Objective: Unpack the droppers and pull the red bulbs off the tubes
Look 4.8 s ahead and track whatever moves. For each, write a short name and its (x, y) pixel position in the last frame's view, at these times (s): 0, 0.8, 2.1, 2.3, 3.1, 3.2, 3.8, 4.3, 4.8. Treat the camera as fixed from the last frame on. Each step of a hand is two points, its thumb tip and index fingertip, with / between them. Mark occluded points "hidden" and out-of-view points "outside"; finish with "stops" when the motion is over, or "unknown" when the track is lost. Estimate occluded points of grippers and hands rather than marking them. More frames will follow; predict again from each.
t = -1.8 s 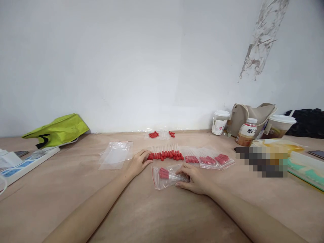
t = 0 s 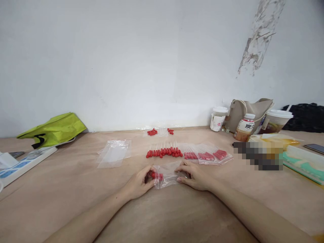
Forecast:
clear zip bag: (169, 175) (167, 174) (163, 179) (162, 180) (111, 161) stops
small bunch of red-bulb droppers: (158, 176) (138, 146) (149, 153) (149, 153) (149, 153) (149, 153) hidden hidden (149, 153)
left hand: (156, 179)/(157, 176) (136, 149)/(138, 145) (155, 177)/(151, 169) (155, 184)/(154, 170) (109, 164)/(101, 164) unknown
right hand: (179, 181)/(175, 173) (180, 180)/(176, 173) (174, 184)/(169, 176) (177, 196)/(167, 172) (177, 192)/(171, 174) (177, 190)/(171, 174) (199, 155)/(198, 154) (209, 167)/(210, 158) (211, 160)/(211, 162)

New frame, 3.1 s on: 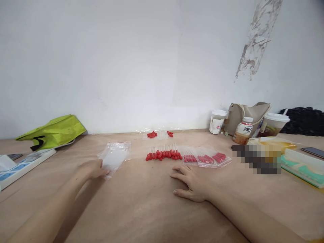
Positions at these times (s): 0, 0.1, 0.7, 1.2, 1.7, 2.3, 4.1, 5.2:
clear zip bag: (205, 157) (205, 157) (204, 156) (205, 156) (204, 156) (201, 158) (176, 181) (178, 189)
right hand: (177, 195)/(171, 177) (177, 194)/(171, 177) (198, 158)/(198, 157) (209, 170)/(210, 161) (211, 163)/(211, 165) (202, 163)/(206, 164) (173, 177)/(175, 170) (168, 175)/(167, 178)

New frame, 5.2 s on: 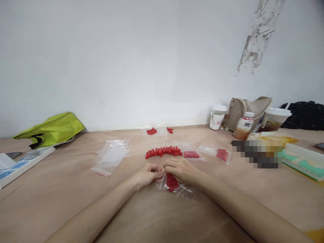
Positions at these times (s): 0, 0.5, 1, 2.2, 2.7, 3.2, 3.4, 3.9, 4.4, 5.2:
clear zip bag: (178, 184) (178, 187) (175, 189) (168, 175) stops
bunch of red-bulb droppers: hidden hidden hidden (166, 178) (166, 178) (165, 175) (164, 175) (163, 174) (157, 170) (156, 168)
left hand: (168, 174)/(163, 177) (167, 173)/(162, 178) (165, 170)/(159, 175) (163, 185)/(162, 178) (161, 182)/(159, 178) (161, 181)/(160, 178) (162, 179)/(161, 174) (162, 180)/(163, 172) (158, 175)/(158, 165) (157, 170)/(158, 164)

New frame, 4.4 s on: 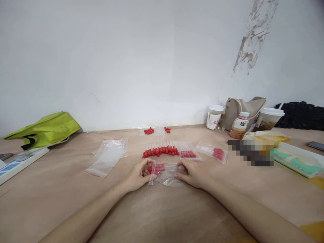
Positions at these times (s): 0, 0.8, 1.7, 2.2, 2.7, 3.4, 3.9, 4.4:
bunch of red-bulb droppers: (153, 170) (152, 168) (146, 171) (148, 171) (147, 170) (145, 168) (145, 168) (137, 164)
left hand: (155, 175)/(155, 165) (154, 170)/(155, 164) (147, 176)/(150, 164) (152, 176)/(150, 173) (147, 172)/(146, 167) (144, 166)/(145, 162) (144, 167)/(146, 158) (136, 160)/(136, 157)

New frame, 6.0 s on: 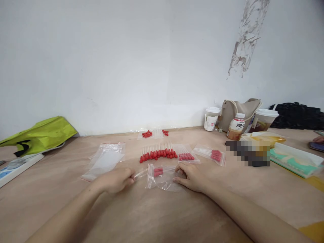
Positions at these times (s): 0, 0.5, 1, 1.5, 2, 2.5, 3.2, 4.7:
bunch of red-bulb droppers: (135, 176) (135, 156) (136, 157) (137, 157) (137, 158) (137, 158) (137, 158) hidden
pair of red-bulb droppers: (161, 172) (161, 172) (161, 172) (161, 172) (161, 172) (161, 172) (157, 178) (139, 153)
left hand: (133, 183)/(131, 184) (140, 150)/(140, 152) unknown
right hand: (175, 180)/(177, 173) (175, 179)/(177, 173) (175, 179)/(177, 173) (175, 179)/(177, 173) (175, 180)/(177, 173) (175, 181)/(171, 167) (174, 182)/(170, 170) (175, 183)/(171, 173)

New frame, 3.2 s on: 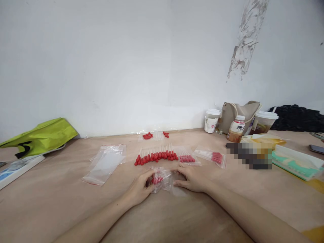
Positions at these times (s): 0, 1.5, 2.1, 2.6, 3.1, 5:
clear zip bag: (168, 181) (164, 181) (164, 181) (164, 182) (163, 186) (103, 167)
pair of red-bulb droppers: (158, 180) (140, 155) (141, 158) (139, 158) stops
left hand: (157, 182)/(162, 172) (136, 156)/(143, 156) (143, 156)/(147, 156) (150, 168)/(153, 167) (153, 194)/(159, 177) (104, 154)/(99, 152)
right hand: (175, 184)/(171, 172) (176, 185)/(172, 175) (176, 185)/(172, 175) (176, 183)/(169, 176) (177, 207)/(164, 192) (198, 149)/(199, 148)

